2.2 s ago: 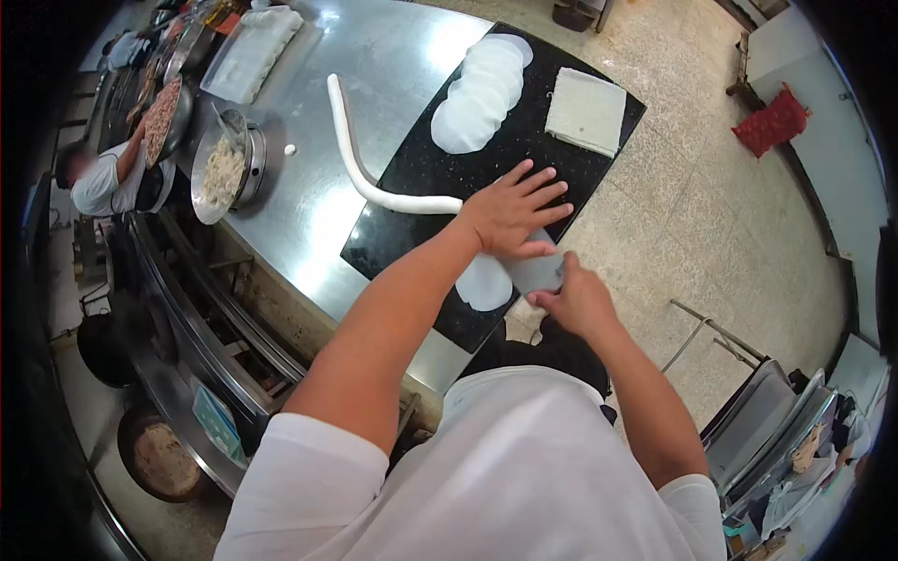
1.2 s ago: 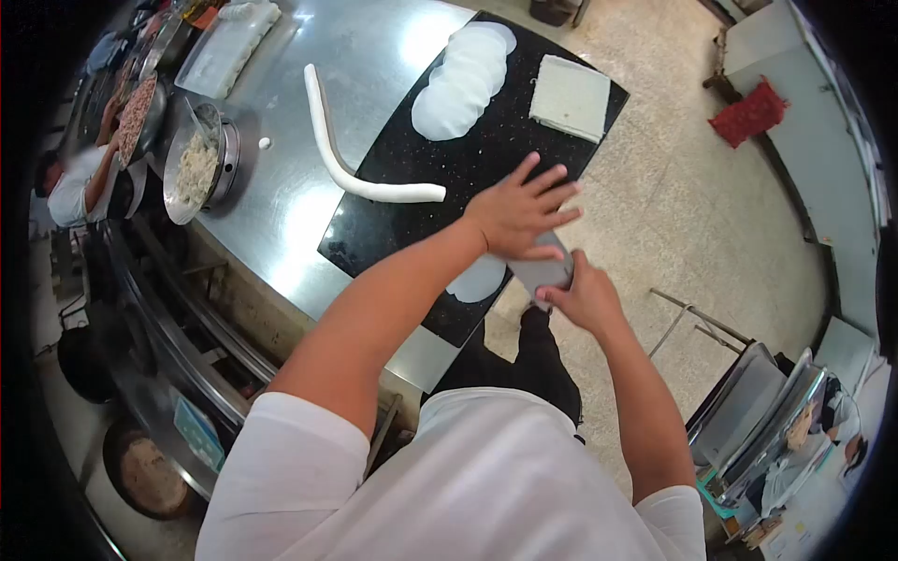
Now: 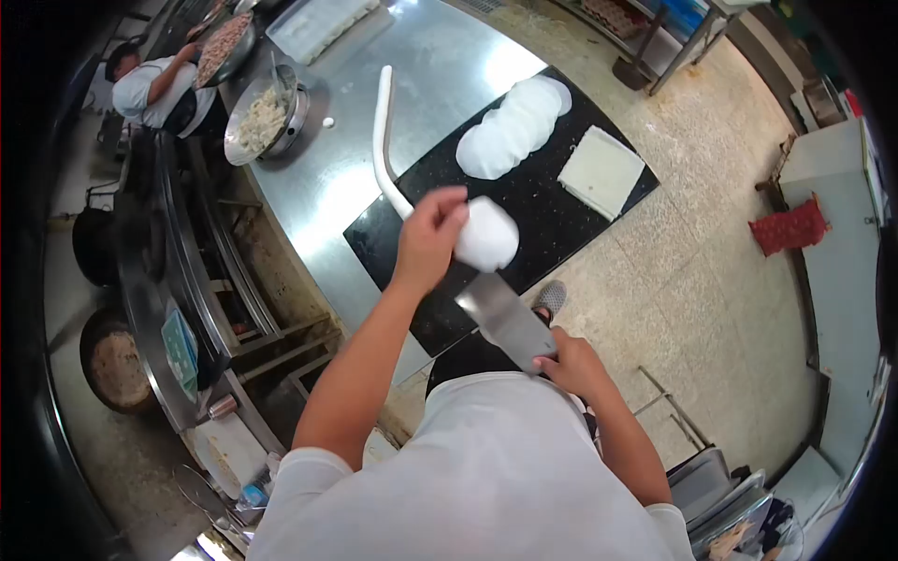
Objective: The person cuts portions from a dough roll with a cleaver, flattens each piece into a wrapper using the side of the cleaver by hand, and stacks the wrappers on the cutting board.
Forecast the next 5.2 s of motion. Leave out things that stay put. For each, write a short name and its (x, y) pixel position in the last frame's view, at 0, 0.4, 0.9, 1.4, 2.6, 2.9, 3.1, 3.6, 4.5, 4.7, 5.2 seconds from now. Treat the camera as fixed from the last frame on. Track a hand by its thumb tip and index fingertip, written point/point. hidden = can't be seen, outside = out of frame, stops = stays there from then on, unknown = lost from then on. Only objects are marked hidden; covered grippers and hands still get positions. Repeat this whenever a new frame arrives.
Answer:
steel cleaver with black handle: (508, 324) (621, 214) (442, 272) (450, 322) (493, 303) (477, 346) (499, 295) (500, 300) (495, 346) (514, 303) (516, 320)
round white dough wrapper: (485, 234) (483, 165) stops
left hand: (468, 199)/(465, 183) (454, 245)/(422, 246) (387, 263)/(372, 256) (390, 286)/(379, 291) (515, 290)/(542, 256) (484, 360)/(521, 335) (512, 293)/(545, 265) (518, 302)/(542, 267) (516, 343)/(544, 311) (533, 300)/(558, 264) (536, 328)/(566, 293)
right hand: (539, 356)/(553, 340) (613, 253)/(609, 254) (469, 318)/(476, 312) (480, 362)/(485, 354) (499, 314)/(512, 311) (480, 369)/(511, 342) (498, 319)/(531, 300) (501, 333)/(536, 309) (491, 375)/(522, 354) (513, 332)/(546, 309) (517, 345)/(547, 328)

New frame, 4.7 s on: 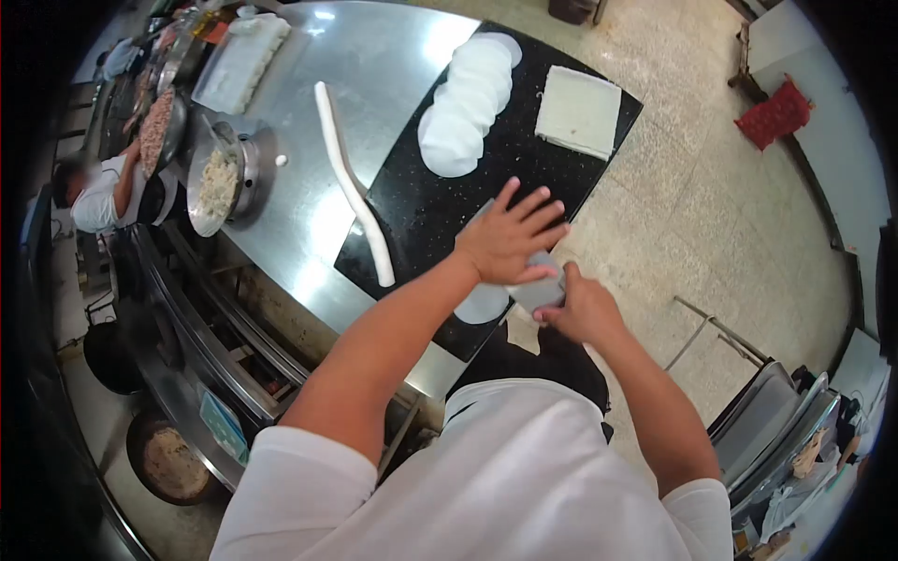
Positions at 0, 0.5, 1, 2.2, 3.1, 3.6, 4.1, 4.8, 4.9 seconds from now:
steel cleaver with black handle: (532, 280) (540, 298) (529, 363) (608, 131) (450, 308) (620, 145) (505, 337) (512, 276) (508, 273)
round white dough wrapper: (481, 299) (481, 299) (487, 303) (437, 159) stops
left hand: (551, 272)/(565, 225) (563, 299)/(583, 252) (516, 301)/(490, 281) (398, 244)/(361, 238) (382, 293)/(377, 294) (527, 292)/(531, 246) (518, 327)/(538, 283) (532, 267)/(548, 223) (530, 260)/(548, 214)
right hand: (540, 311)/(568, 275) (549, 322)/(575, 295) (545, 402)/(570, 381) (610, 175)/(605, 183) (497, 339)/(503, 329) (619, 188)/(611, 193) (523, 337)/(537, 327) (521, 308)/(548, 277) (517, 306)/(547, 274)

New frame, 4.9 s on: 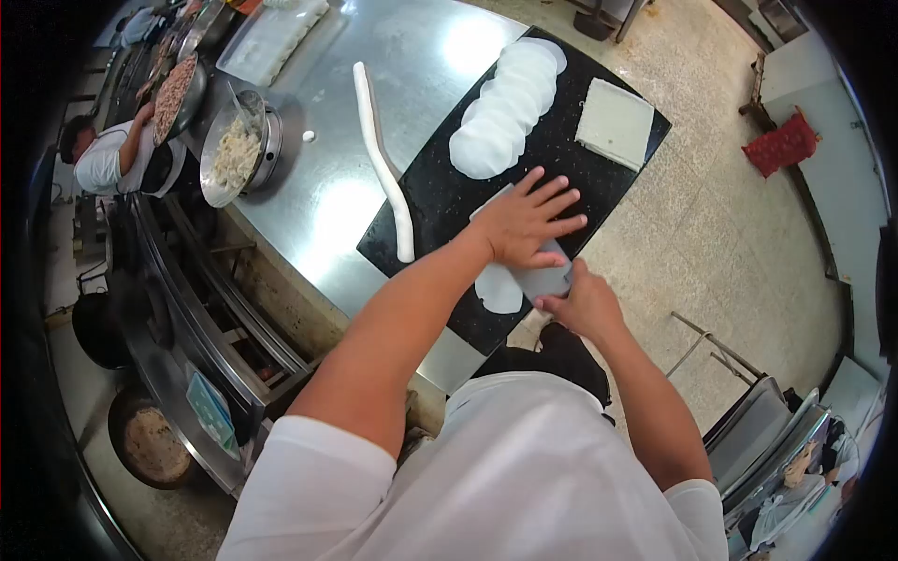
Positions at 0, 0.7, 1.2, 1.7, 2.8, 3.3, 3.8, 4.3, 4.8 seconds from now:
steel cleaver with black handle: (537, 269) (540, 336) (542, 328) (539, 314) (541, 235) (597, 272) (624, 153) (403, 267) (537, 319)
round white dough wrapper: (498, 288) (498, 288) (498, 288) (498, 288) (506, 282) (559, 104) (543, 71) stops
left hand: (562, 258)/(582, 215) (560, 335)/(579, 296) (561, 312)/(579, 273) (563, 297)/(586, 251) (514, 268)/(508, 249) (544, 92)/(530, 75) (448, 239)/(418, 232) (405, 257)/(391, 251) (481, 316)/(469, 303)
right hand: (543, 302)/(573, 273) (543, 364)/(570, 334) (547, 353)/(570, 322) (547, 333)/(572, 306) (559, 291)/(578, 275) (633, 308)/(643, 296) (633, 190)/(628, 193) (461, 297)/(463, 289) (571, 358)/(579, 355)

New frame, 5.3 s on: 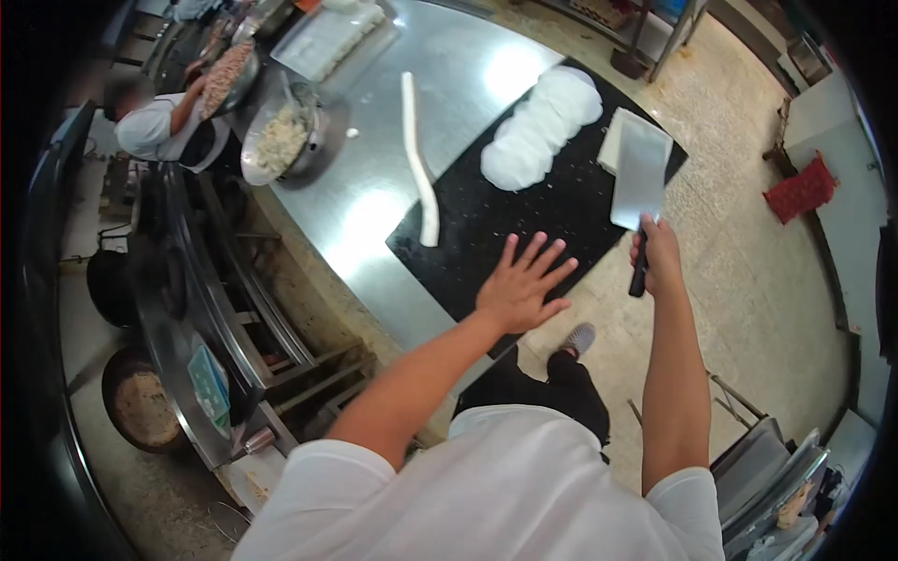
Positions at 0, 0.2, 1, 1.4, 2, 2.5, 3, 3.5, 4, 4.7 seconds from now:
steel cleaver with black handle: (640, 175) (569, 278) (545, 310) (545, 333) (559, 309) (564, 326) (546, 336) (558, 345) (524, 264) (642, 220)
round white dough wrapper: hidden hidden (512, 292) (512, 292) (512, 292) (512, 292) (512, 292) (512, 292) (519, 290) (571, 98)
left hand: (566, 302)/(573, 258) (562, 300)/(563, 248) (565, 319)/(590, 280) (563, 352)/(590, 316) (580, 322)/(605, 288) (588, 332)/(613, 295) (567, 341)/(597, 303) (570, 297)/(548, 270) (518, 281)/(515, 261) (555, 138)/(534, 110)
right hand: (645, 209)/(639, 221) (588, 314)/(590, 315) (556, 337)/(583, 315) (547, 370)/(576, 348) (568, 345)/(595, 323) (570, 360)/(598, 336) (548, 361)/(571, 341) (552, 386)/(582, 374) (549, 309)/(567, 295) (670, 263)/(673, 266)

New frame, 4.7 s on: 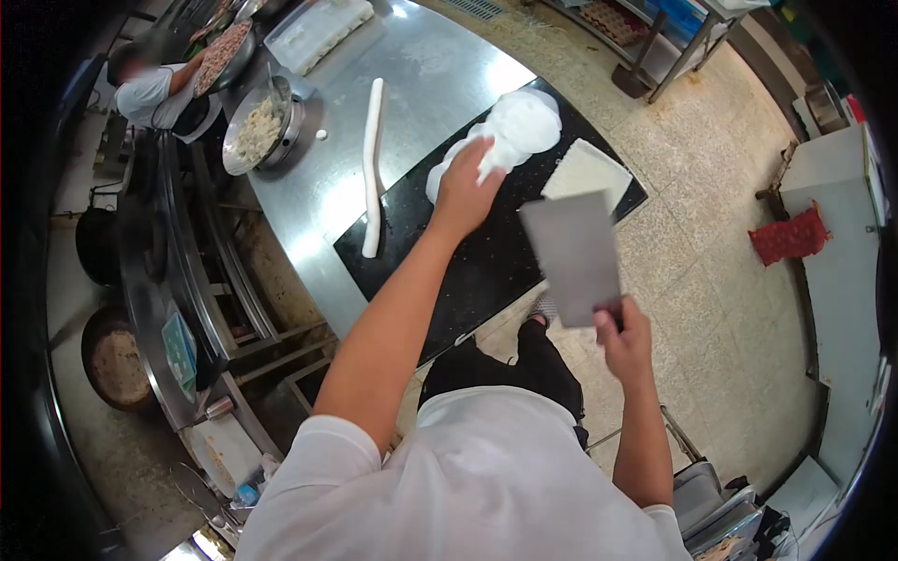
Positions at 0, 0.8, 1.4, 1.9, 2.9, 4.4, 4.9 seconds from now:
steel cleaver with black handle: (574, 261) (368, 257) (598, 302) (455, 370) (463, 353) (484, 323) (504, 308)
left hand: (498, 166)/(483, 135) (367, 252)/(362, 243) (485, 326)/(500, 288) (471, 359)/(495, 322) (477, 349)/(506, 319) (508, 320)/(534, 284) (530, 298)/(553, 254)
right hand: (594, 309)/(599, 311) (403, 292)/(410, 284) (580, 343)/(577, 338) (470, 385)/(480, 372) (467, 380)/(496, 356) (483, 352)/(515, 336) (503, 333)/(538, 317)

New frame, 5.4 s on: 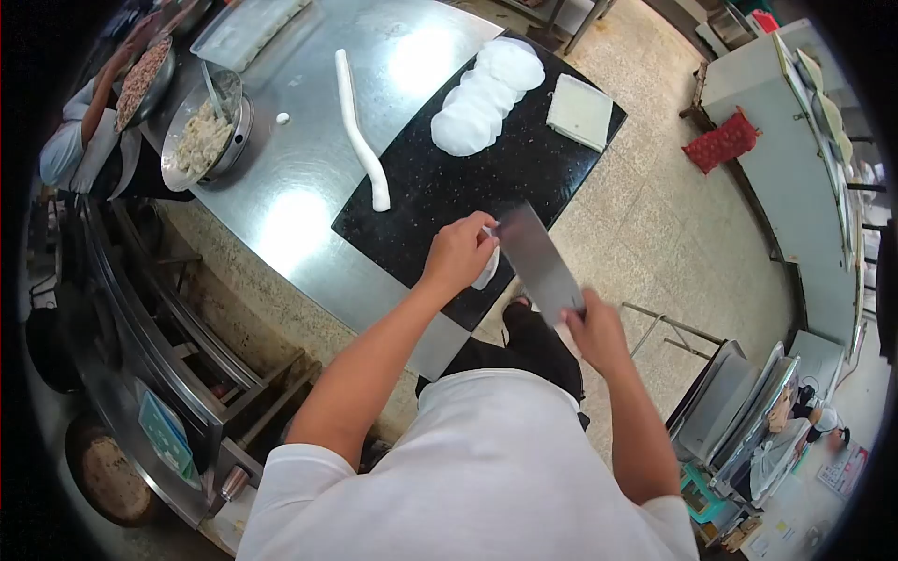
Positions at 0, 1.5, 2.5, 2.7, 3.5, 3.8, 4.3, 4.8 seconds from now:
steel cleaver with black handle: (540, 264) (594, 293) (592, 141) (525, 294) (512, 265) (509, 316) (510, 316) (515, 298)
round white dough wrapper: (485, 259) (516, 65) stops
left hand: (496, 235)/(489, 221) (479, 290)/(484, 259) (526, 281)/(527, 231) (529, 284)/(533, 230) (529, 267)/(547, 224) (524, 318)/(545, 281) (522, 310)/(538, 270) (534, 285)/(549, 246)
right hand: (561, 310)/(577, 300) (592, 323)/(585, 331) (596, 170)/(592, 183) (541, 307)/(549, 304) (523, 288)/(543, 263) (513, 339)/(529, 313) (515, 341)/(530, 315) (523, 322)/(539, 295)

